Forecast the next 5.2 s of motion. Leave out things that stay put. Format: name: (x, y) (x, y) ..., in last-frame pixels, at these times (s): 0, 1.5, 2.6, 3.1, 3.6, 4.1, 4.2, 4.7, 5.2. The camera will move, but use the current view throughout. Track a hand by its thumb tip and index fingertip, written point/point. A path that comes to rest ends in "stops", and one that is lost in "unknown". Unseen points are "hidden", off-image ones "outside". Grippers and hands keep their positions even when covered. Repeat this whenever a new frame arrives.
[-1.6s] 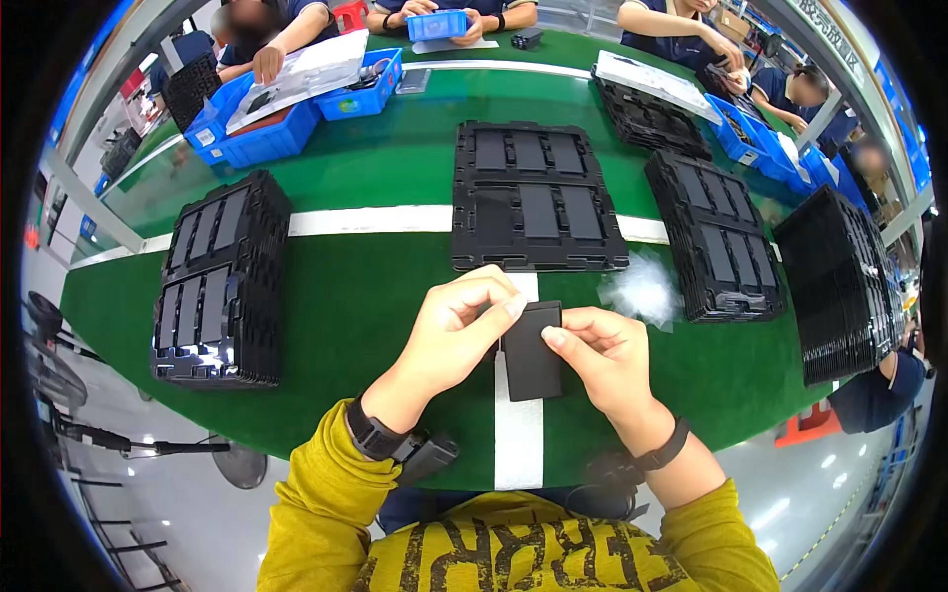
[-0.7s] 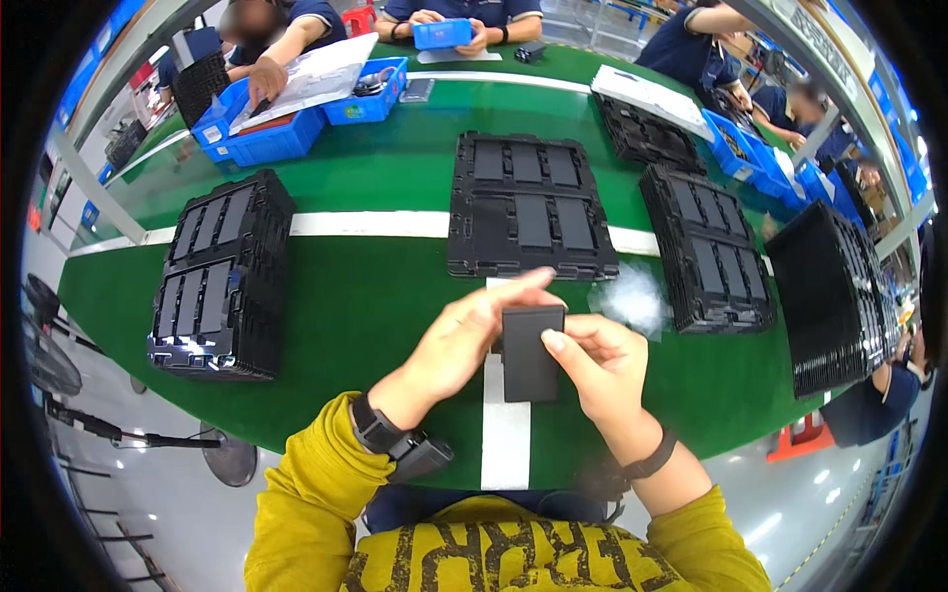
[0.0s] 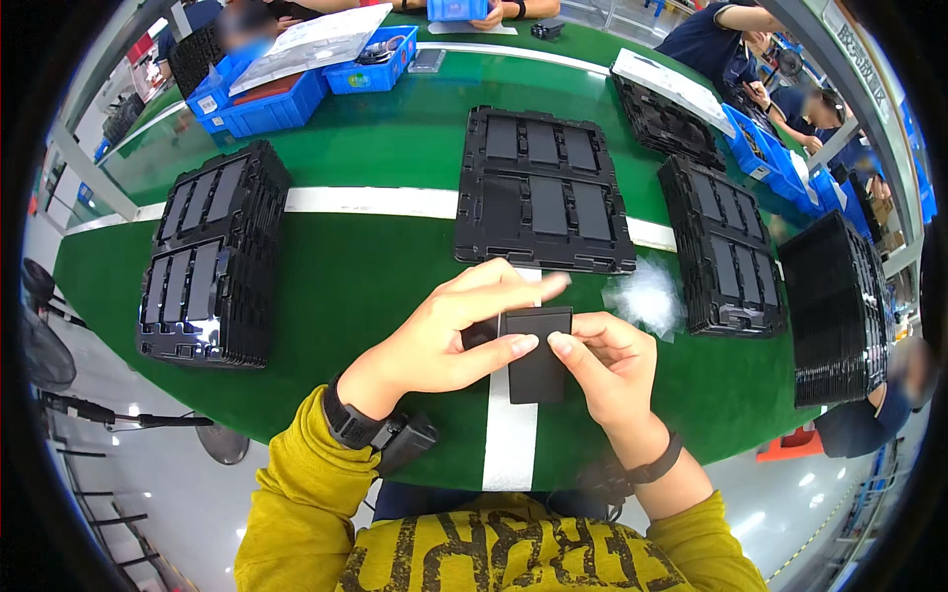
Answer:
flat black battery: (538, 355) (568, 350) (561, 353) (562, 353) (559, 349) (556, 339) (558, 339) (558, 335) (578, 297)
clear sheet with black adhesive strips: (481, 337) (485, 341) (480, 347) (481, 348) (480, 344) (502, 333) (500, 332) (490, 324) (477, 315)
left hand: (527, 346)/(557, 282) (480, 365)/(491, 309) (477, 372)/(488, 314) (476, 373)/(489, 316) (480, 367)/(494, 307) (505, 376)/(538, 344) (507, 374)/(533, 334) (503, 336)/(497, 332) (520, 299)/(524, 292)
right hand: (553, 344)/(551, 328) (583, 371)/(568, 345) (584, 375)/(562, 349) (583, 375)/(563, 349) (586, 373)/(563, 347) (573, 367)/(557, 340) (572, 365)/(556, 338) (573, 361)/(560, 333) (620, 309)/(555, 305)

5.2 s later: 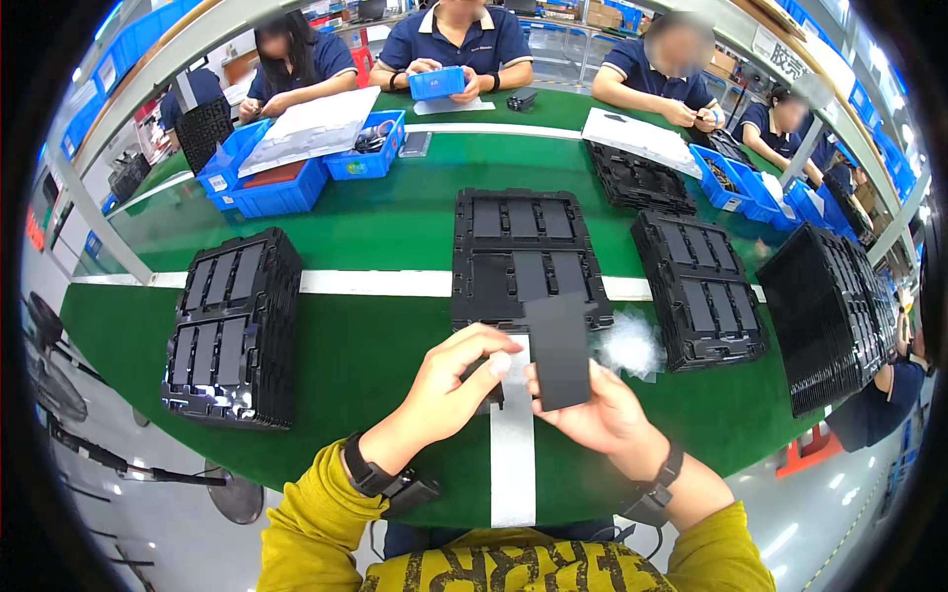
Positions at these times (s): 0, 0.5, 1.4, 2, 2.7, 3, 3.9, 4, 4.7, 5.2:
flat black battery: (560, 352) (514, 366) (520, 383) (525, 409) (525, 415) (524, 416) (522, 416) (521, 409) (522, 406) (523, 416)
left hand: (510, 358)/(514, 352) (514, 358)/(521, 351) (543, 397)/(535, 377) (536, 440)/(536, 417) (537, 447)/(537, 423) (535, 453)/(531, 430) (539, 446)/(533, 425) (536, 437)/(533, 414) (535, 436)/(534, 412) (531, 445)/(524, 431)
right hand: (597, 358)/(541, 360) (524, 406)/(511, 392) (560, 391)/(564, 386) (556, 421)/(566, 420) (555, 430)/(564, 428) (552, 438)/(556, 438) (565, 437)/(569, 435) (569, 436)/(576, 426) (563, 420)/(575, 421) (560, 430)/(572, 432)

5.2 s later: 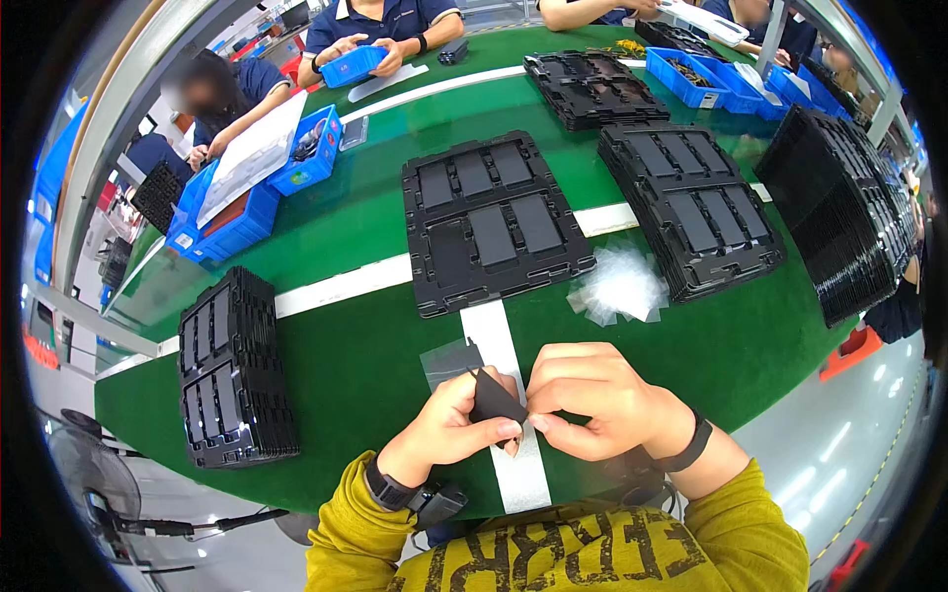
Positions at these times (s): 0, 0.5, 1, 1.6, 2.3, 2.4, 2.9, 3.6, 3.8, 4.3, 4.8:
flat black battery: (496, 404) (497, 414) (511, 387) (513, 376) (508, 366) (502, 369) (486, 353) (513, 378) (514, 385) (525, 376) (494, 376)
left hand: (515, 432)/(505, 417) (511, 440)/(500, 432) (521, 400)/(533, 385) (494, 404)/(364, 280) (485, 356)/(474, 329) (475, 367)/(483, 333) (501, 378)/(519, 344) (516, 402)/(535, 330) (522, 408)/(535, 333) (509, 404)/(524, 321) (504, 415)/(525, 348)
right hand: (540, 414)/(553, 414) (530, 430)/(542, 426) (540, 348)/(549, 355) (536, 345)/(545, 401) (514, 366)/(509, 353) (514, 366)/(509, 360) (509, 373)/(508, 363) (547, 359)/(556, 356) (547, 363)/(556, 362) (546, 356)/(548, 359) (510, 379)/(519, 353)

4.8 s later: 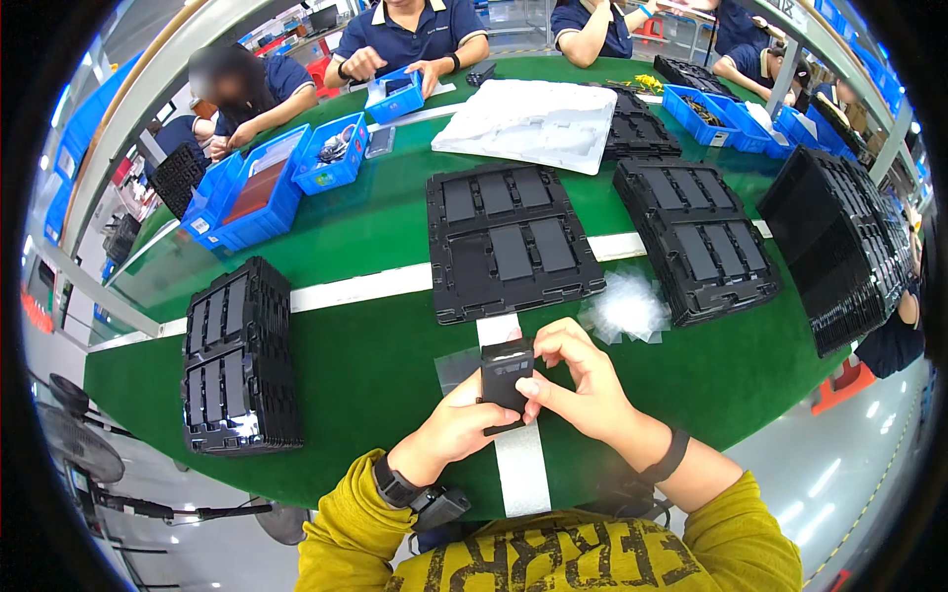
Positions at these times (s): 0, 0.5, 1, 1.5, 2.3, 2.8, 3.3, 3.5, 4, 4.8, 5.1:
flat black battery: (507, 382) (516, 394) (506, 383) (517, 384) (531, 366) (500, 407) (513, 398) (521, 387) (518, 405) (536, 386) (535, 407)
left hand: (512, 420)/(536, 359) (526, 399)/(543, 354) (507, 379)/(524, 342) (502, 378)/(503, 336) (492, 372)/(460, 338) (492, 365)/(523, 377) (495, 361)/(504, 348) (468, 340)/(494, 356) (499, 372)/(480, 389) (514, 419)/(514, 332) (522, 402)/(517, 346)
right hand: (523, 386)/(532, 361) (521, 387)/(526, 386) (517, 390)/(519, 392) (521, 384)/(525, 383) (534, 358)/(529, 364) (508, 408)/(512, 404) (514, 398)/(518, 397) (522, 386)/(522, 390) (519, 399)/(523, 400) (545, 364)/(531, 381) (530, 393)/(523, 425)

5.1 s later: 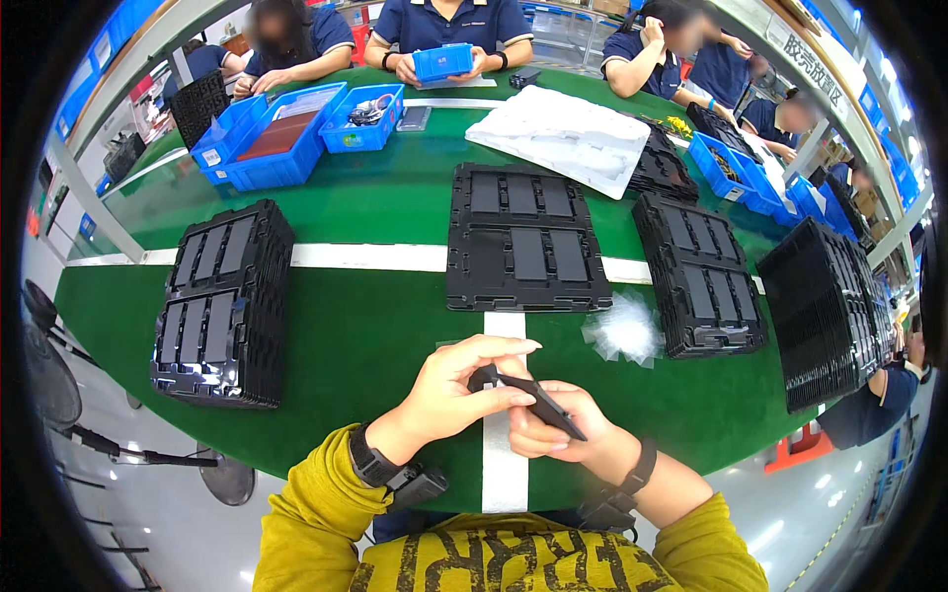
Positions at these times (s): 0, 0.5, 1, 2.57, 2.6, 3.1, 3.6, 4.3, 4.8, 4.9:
flat black battery: (542, 406) (505, 365) (506, 349) (483, 254) stops
clear sheet with black adhesive strips: (480, 377) hidden hidden (493, 355) (493, 356) (501, 373) (499, 365) (498, 378) (494, 373) (494, 372)
small clear film liner: hidden hidden hidden (522, 350) (522, 351) (515, 371) (523, 362) (621, 318) stops
left hand: (525, 399)/(535, 344) (491, 344)/(502, 309) (511, 340)/(528, 315) (502, 350)/(496, 327) (503, 350)/(499, 327) (500, 362)/(502, 337) (495, 355)/(494, 322) (500, 362)/(505, 334) (492, 349)/(481, 332) (492, 349)/(483, 331)
right hand: (533, 392)/(523, 423) (531, 390)/(530, 374) (531, 370)/(532, 358) (531, 351)/(538, 344) (532, 352)/(538, 345) (522, 367)/(544, 356) (531, 354)/(541, 346) (621, 327)/(629, 321) (632, 309)/(637, 303) (630, 314)/(635, 310)

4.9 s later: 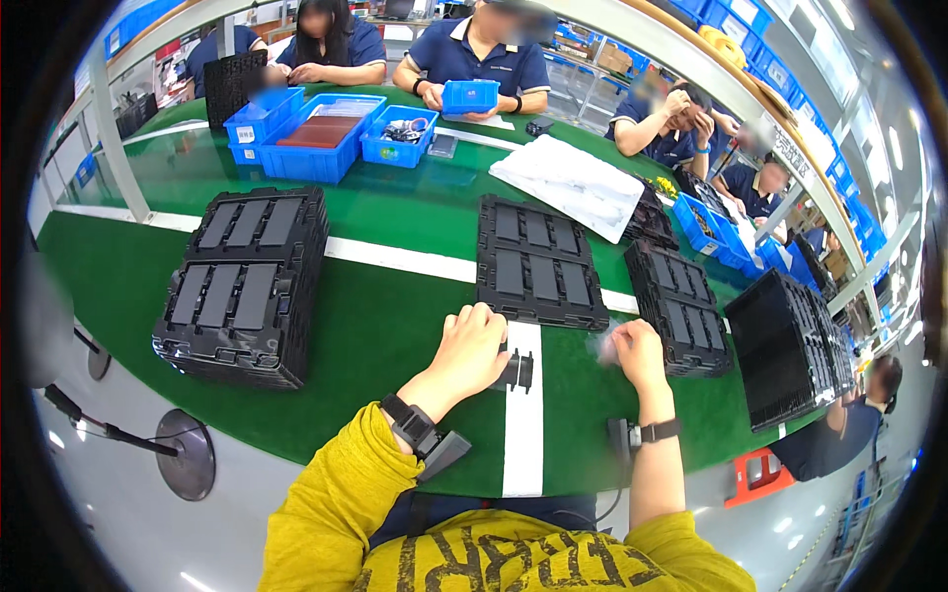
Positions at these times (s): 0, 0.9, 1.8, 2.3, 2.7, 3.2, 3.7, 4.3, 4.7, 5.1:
flat black battery: (564, 235) (564, 234) (536, 286) (541, 349) (539, 357) (539, 360) (569, 340) (543, 349) (552, 348) (551, 352)
left hand: (504, 355)/(499, 337) (514, 348)/(503, 306) (509, 284)/(533, 284) (532, 326)/(547, 329) (518, 319)/(551, 333) (521, 324)/(556, 343) (525, 326)/(546, 337) (530, 324)/(535, 325) (531, 321)/(548, 308) (532, 328)/(554, 315)
right hand: (617, 338)/(621, 335) (573, 256)/(578, 250) (547, 330)/(547, 307) (549, 337)/(539, 330) (547, 339)/(535, 343) (550, 342)/(538, 346) (581, 324)/(569, 316) (540, 352)/(542, 325) (554, 349)/(564, 305) (551, 355)/(559, 311)

